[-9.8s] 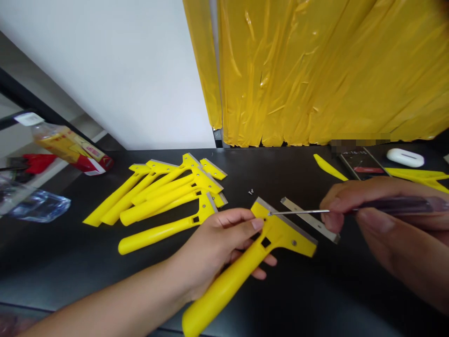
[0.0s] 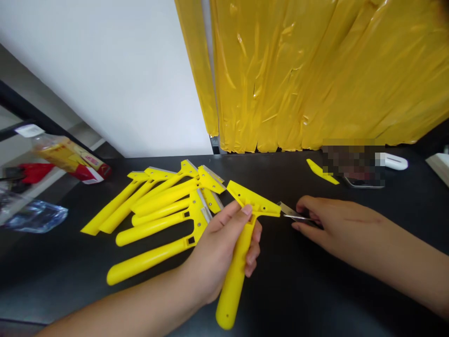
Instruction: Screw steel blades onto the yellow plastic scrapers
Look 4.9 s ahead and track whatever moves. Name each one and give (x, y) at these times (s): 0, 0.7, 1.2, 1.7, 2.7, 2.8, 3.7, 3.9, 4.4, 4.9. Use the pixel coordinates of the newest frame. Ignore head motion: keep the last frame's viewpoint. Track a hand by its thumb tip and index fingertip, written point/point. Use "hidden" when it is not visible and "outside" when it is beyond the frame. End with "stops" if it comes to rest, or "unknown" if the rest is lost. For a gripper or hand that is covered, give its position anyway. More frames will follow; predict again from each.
yellow plastic scraper body: (242, 245) (245, 261) (253, 271) (252, 273) (249, 267) (247, 273) (245, 271) (245, 273) stops
steel blade: (289, 211) (303, 219) (296, 234) (304, 218) (280, 217) (280, 217) (276, 227) (276, 228) (277, 233) (277, 233)
yellow plastic clamp plate: (322, 172) (322, 172) (322, 172) (322, 172) (322, 172) (322, 172) (322, 172) (322, 172) (319, 170) (311, 177)
small screwdriver: (310, 220) (319, 199) (321, 209) (334, 199) (317, 221) (319, 221) (310, 232) (308, 233) (311, 198) (312, 181)
left hand: (256, 204)/(252, 224) (264, 217)/(265, 238) (277, 232)/(275, 252) (277, 232)/(276, 256) (273, 220)/(269, 239) (276, 226)/(271, 242) (277, 228)/(273, 243) stops
right hand: (297, 220)/(304, 218) (291, 220)/(308, 222) (288, 233)/(297, 235) (298, 215)/(302, 219) (286, 221)/(286, 229) (285, 221)/(290, 233) (279, 234)/(288, 247) (276, 238)/(286, 249) (326, 174)/(318, 166) (311, 182)/(310, 180)

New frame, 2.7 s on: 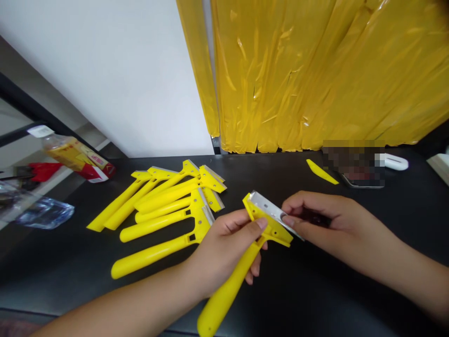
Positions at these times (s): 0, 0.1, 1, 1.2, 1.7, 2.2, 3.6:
yellow plastic scraper body: (246, 262) (244, 268) (243, 266) (242, 268) (241, 270) (241, 271) (243, 277)
steel blade: (276, 214) (277, 214) (273, 224) (273, 225) (274, 230) (274, 230) (278, 239)
yellow plastic clamp plate: (322, 172) (322, 172) (322, 172) (322, 172) (317, 170) (308, 176) (283, 224)
small screwdriver: (312, 218) (314, 218) (305, 229) (304, 229) (308, 197) (310, 181) (312, 223)
left hand: (270, 217)/(266, 236) (272, 223)/(268, 239) (274, 225)/(269, 240) (272, 226)/(269, 242) (271, 227)/(269, 245) (273, 227)/(269, 243) (278, 231)/(278, 241)
right hand: (283, 218)/(283, 227) (282, 219)/(286, 230) (276, 230)/(285, 244) (273, 234)/(282, 246) (324, 173)/(316, 166) (310, 182)/(308, 180) (277, 224)/(274, 208)

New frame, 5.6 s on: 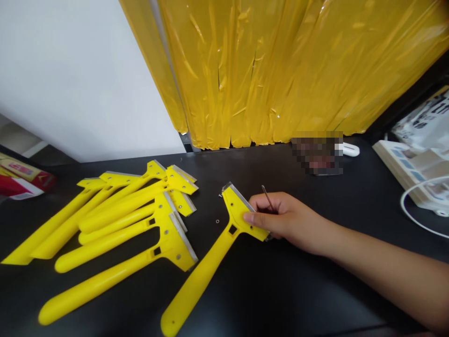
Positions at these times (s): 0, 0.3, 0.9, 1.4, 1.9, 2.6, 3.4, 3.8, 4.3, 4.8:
yellow plastic scraper body: (217, 251) (218, 252) (220, 257) (199, 261) (185, 244) (189, 247) (204, 246) (199, 254) (196, 249) (196, 261)
steel blade: (247, 206) (246, 206) (250, 205) (225, 204) (203, 187) (209, 192) (239, 209) (240, 227) (234, 219) (233, 211)
yellow plastic clamp plate: (243, 213) (243, 213) (246, 213) (223, 212) (201, 196) (206, 200) (228, 222) (235, 233) (229, 227) (231, 222)
small screwdriver: (271, 203) (269, 203) (278, 203) (270, 223) (251, 223) (250, 221) (276, 201) (266, 209) (264, 223) (278, 222)
small metal nut: hidden hidden hidden hidden hidden hidden (251, 219) (251, 225) (246, 246) (258, 237)
right hand: (239, 226)/(261, 227) (239, 225)/(260, 228) (243, 226)/(260, 231) (254, 203)/(249, 208) (247, 222)/(231, 215) (247, 221)/(241, 224) (244, 214)/(252, 224) (244, 222)/(254, 233) (235, 239)/(245, 260) (252, 236)/(260, 252)

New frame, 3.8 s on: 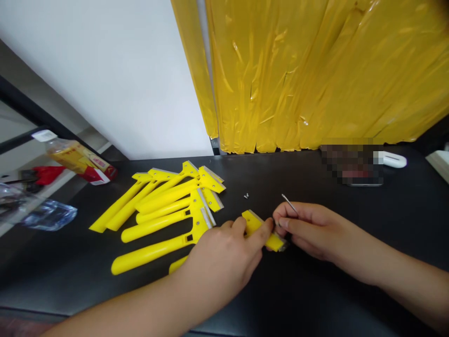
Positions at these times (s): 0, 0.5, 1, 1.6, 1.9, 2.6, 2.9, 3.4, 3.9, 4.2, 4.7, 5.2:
yellow plastic scraper body: (228, 243) (225, 239) (231, 245) (230, 240) (233, 249) (231, 248) (232, 249) (230, 253) (212, 227) (212, 228) stops
steel blade: (265, 225) (260, 217) (263, 208) (251, 196) (254, 201) (254, 201) (255, 202) (250, 202) (223, 179) (224, 180) stops
yellow plastic clamp plate: (261, 230) (255, 224) (261, 217) (249, 205) (252, 210) (252, 210) (254, 211) (249, 212) (221, 186) (222, 188) stops
small screwdriver: (295, 210) (292, 221) (307, 223) (313, 192) (299, 199) (299, 204) (300, 204) (299, 202) (284, 193) (294, 191) (277, 206) (277, 205)
small metal nut: (279, 223) (275, 239) (287, 234) (287, 201) hidden hidden hidden hidden hidden hidden hidden hidden
left hand: (254, 245)/(270, 222) (247, 241)/(268, 214) (260, 213)/(261, 224) (253, 204)/(256, 214) (257, 209)/(258, 215) (255, 211)/(251, 218) (255, 210)/(252, 220) (263, 217)/(254, 234) (235, 190)/(232, 201) (237, 191)/(234, 201) (239, 193)/(235, 204) (240, 194)/(235, 205)
right hand: (272, 219)/(281, 231) (266, 231)/(273, 253) (281, 231)/(287, 248) (282, 197)/(283, 206) (273, 212)/(276, 220) (280, 212)/(281, 228) (279, 216)/(281, 231) (279, 208)/(282, 223) (281, 196)/(280, 194) (282, 195)/(277, 188) (274, 210)/(268, 211) (273, 210)/(266, 209)

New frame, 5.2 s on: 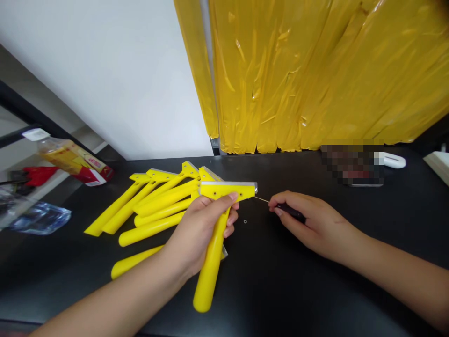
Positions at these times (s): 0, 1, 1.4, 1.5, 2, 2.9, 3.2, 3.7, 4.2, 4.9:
yellow plastic scraper body: (217, 234) (223, 239) stops
steel blade: (229, 183) (232, 187) (233, 188) (234, 189) stops
yellow plastic clamp plate: (227, 191) (231, 194) (231, 194) (233, 195) stops
small screwdriver: (281, 206) (307, 215) (304, 221) (300, 221) (293, 220) (290, 216) (288, 222) (300, 226) (309, 226) (302, 221)
small screw: (265, 228) (265, 228) (265, 228) (265, 228) (259, 216) (258, 225) (258, 225) (270, 229) (275, 230) (269, 223)
left hand: (244, 195)/(239, 207) (246, 200)/(244, 210) stops
right hand: (277, 211)/(270, 210) (299, 221)/(298, 219) (287, 222)/(293, 229) (284, 224)/(288, 229) (281, 224)/(281, 224) (281, 221)/(282, 221) (280, 226)/(280, 227) (290, 228)/(292, 231) (296, 226)/(300, 232) (292, 224)/(296, 227)

